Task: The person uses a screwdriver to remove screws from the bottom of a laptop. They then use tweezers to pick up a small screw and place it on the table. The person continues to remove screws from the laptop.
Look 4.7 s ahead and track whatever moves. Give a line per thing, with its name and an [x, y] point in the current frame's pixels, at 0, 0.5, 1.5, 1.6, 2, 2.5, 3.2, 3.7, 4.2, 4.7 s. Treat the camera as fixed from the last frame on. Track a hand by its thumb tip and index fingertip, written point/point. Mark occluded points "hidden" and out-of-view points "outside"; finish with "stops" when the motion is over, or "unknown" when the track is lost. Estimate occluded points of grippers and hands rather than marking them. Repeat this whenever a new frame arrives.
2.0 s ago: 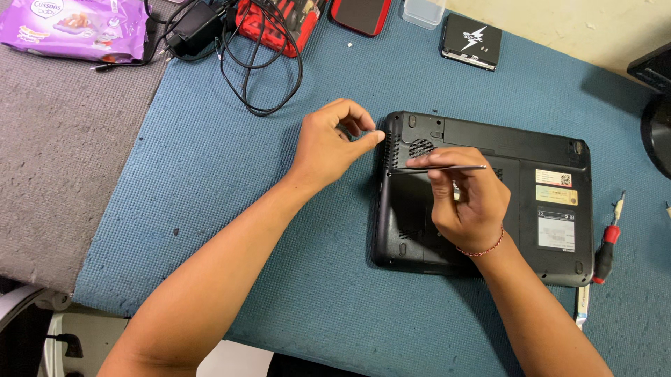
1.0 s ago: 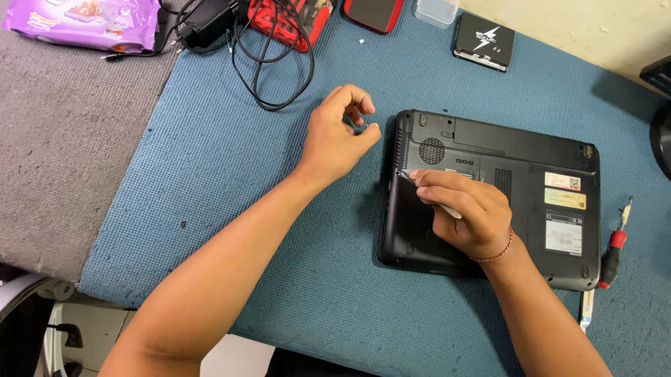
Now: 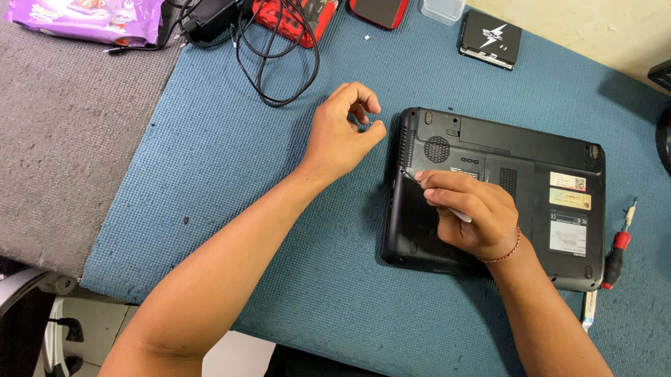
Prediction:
metal tweezers: [438, 197] [445, 169] [414, 117] [413, 116] [414, 122] [415, 119] [420, 119] [418, 118] [419, 118] [430, 116]
right hand: [431, 188]/[425, 196] [439, 170]/[434, 172] [409, 112]/[401, 114] [408, 112]/[401, 113] [411, 117]/[402, 117] [411, 116]/[404, 116] [418, 115]/[408, 111] [417, 113]/[406, 106] [416, 112]/[410, 108] [429, 107]/[423, 103]

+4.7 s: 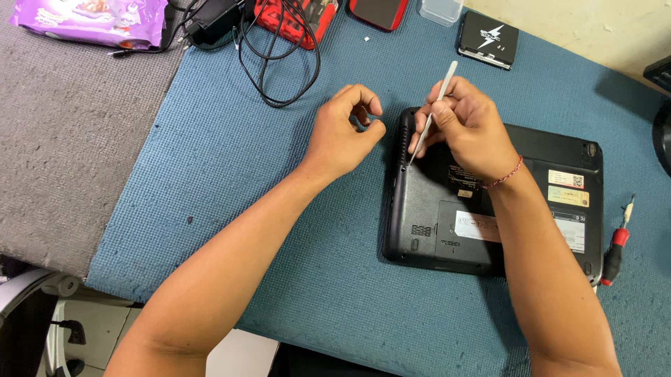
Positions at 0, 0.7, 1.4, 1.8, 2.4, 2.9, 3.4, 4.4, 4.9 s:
metal tweezers: [431, 114] [462, 90] [461, 181] [446, 198] [436, 202] [432, 205] [436, 203] [441, 199] [453, 174]
tiny screw: [405, 168] [409, 128] hidden hidden [387, 134] stops
left hand: [376, 124]/[376, 115] [399, 125]/[399, 122] [373, 119]/[376, 95] [375, 120]/[377, 98] [372, 121]/[377, 100] stops
right hand: [430, 106]/[424, 102] [475, 79]/[469, 72] [440, 176]/[444, 180] [434, 192]/[435, 203] [430, 201]/[426, 206] [436, 209]/[421, 210] [434, 202]/[428, 206] [437, 197]/[427, 204] [447, 168]/[451, 174]

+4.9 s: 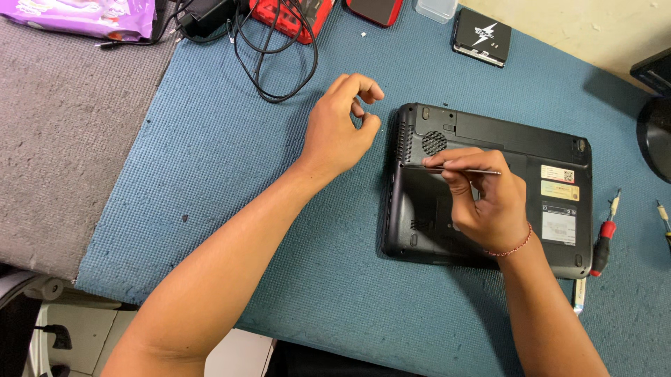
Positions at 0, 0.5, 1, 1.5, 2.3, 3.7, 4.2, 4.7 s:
metal tweezers: [453, 170] [445, 157] [448, 157] [454, 157] [532, 131] [640, 251] stops
red and black screwdriver: [606, 234] [606, 234] [606, 234] [606, 234] [606, 234] [593, 233] [669, 215] [632, 193]
right hand: [447, 164]/[450, 169] [441, 153]/[445, 154] [440, 151]/[442, 159] [442, 149]/[447, 158] [548, 128]/[543, 127] [637, 222]/[629, 221] [653, 220]/[665, 204] outside/[638, 178]

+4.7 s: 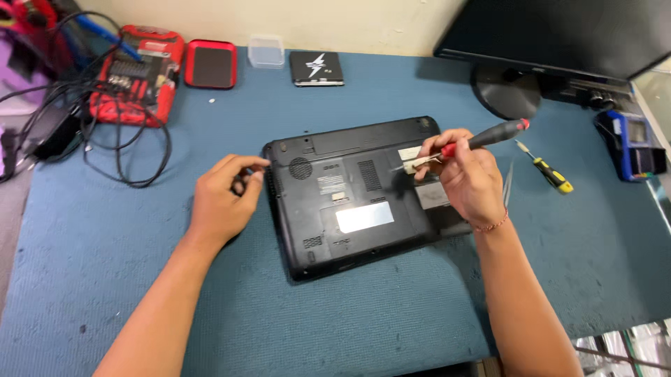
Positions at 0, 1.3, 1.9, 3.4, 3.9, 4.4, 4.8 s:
red and black screwdriver: [461, 148] [289, 175] [282, 164] [282, 157] [283, 158] [283, 156] [278, 160]
left hand: [256, 173]/[265, 164] [242, 169]/[248, 159] [294, 176]/[265, 157] [237, 139]/[229, 135] stops
right hand: [466, 138]/[444, 138] [263, 187]/[278, 172] [266, 205]/[261, 176] [277, 173]/[276, 151] [277, 175]/[276, 151] [275, 171]/[274, 147] [272, 177]/[268, 152]

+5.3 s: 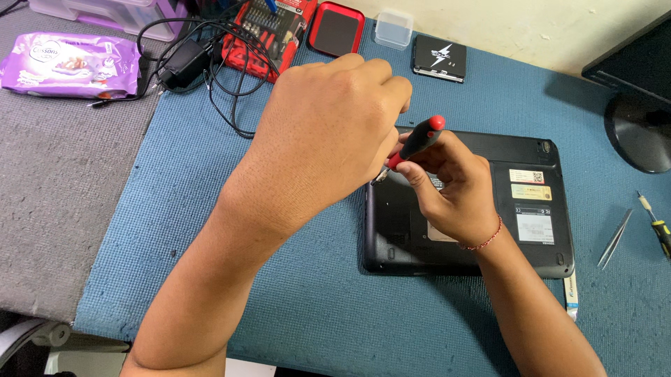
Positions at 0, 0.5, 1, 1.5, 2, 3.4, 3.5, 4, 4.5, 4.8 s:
red and black screwdriver: [406, 151] [413, 150] [557, 102] [580, 102] [552, 112] [575, 190] [574, 188] [585, 177] [604, 160] [465, 177]
black laptop: [468, 204] [468, 204] [468, 204] [468, 204] [468, 204] [488, 203] [494, 207] [492, 196] [503, 172] [509, 168]
left hand: [388, 127]/[381, 118] [385, 124]/[379, 119] [429, 175]/[409, 142] [476, 127]/[464, 122] [488, 130]/[466, 125] [413, 168]/[396, 131] [399, 191]/[394, 159] [415, 180]/[409, 146] [414, 155]/[406, 119] [397, 153]/[394, 124]
right hand: [398, 166]/[402, 143] [404, 163]/[409, 139] [544, 112]/[562, 91] [565, 108]/[595, 97] [531, 120]/[556, 106] [586, 185]/[588, 170] [582, 186]/[587, 170] [597, 173]/[603, 159] [603, 157]/[621, 136] [453, 189]/[472, 158]

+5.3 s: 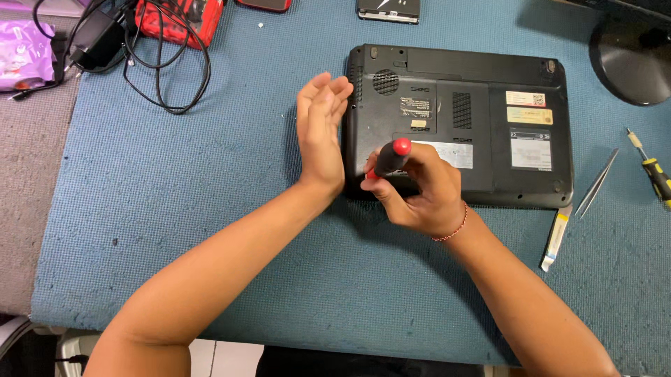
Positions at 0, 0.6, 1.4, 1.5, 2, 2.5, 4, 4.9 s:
red and black screwdriver: [384, 164] [378, 189] [393, 172] [388, 172] [371, 196] [392, 190] [385, 170] [382, 178]
left hand: [323, 96]/[326, 72] [390, 187]/[430, 192] [437, 207]/[383, 168] [442, 205]/[370, 168] [391, 194]/[402, 198] [443, 224]/[367, 193] [411, 189]/[382, 171] [400, 196]/[410, 183]
right hand: [369, 178]/[383, 147] [370, 194]/[371, 197] [384, 184]/[393, 175] [383, 181]/[389, 175] [393, 186]/[383, 197] [357, 208]/[381, 191] [358, 199]/[370, 189] [373, 206]/[365, 179]

